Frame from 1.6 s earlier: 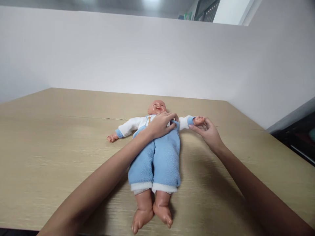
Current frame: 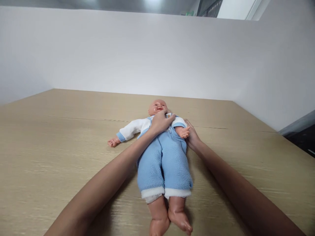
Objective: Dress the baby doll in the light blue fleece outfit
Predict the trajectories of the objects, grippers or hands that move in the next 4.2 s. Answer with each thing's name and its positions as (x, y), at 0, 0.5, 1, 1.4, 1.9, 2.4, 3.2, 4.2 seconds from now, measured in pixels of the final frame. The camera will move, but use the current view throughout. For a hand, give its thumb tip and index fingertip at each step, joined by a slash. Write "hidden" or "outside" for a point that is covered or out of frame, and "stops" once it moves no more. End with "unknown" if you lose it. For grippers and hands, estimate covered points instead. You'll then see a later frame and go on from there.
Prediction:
left hand: (174, 115)/(171, 117) (173, 115)/(171, 116) (175, 119)/(173, 117) (175, 119)/(173, 116) (160, 119)/(159, 116) (143, 130)/(141, 136) (143, 130)/(143, 134) (149, 126)/(149, 124)

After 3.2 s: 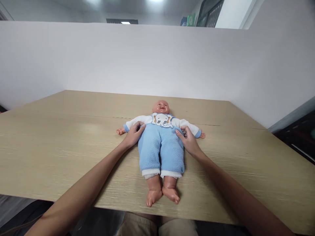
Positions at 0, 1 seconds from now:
left hand: (145, 125)/(145, 129) (150, 121)/(150, 120)
right hand: (177, 132)/(179, 131) (189, 134)/(193, 125)

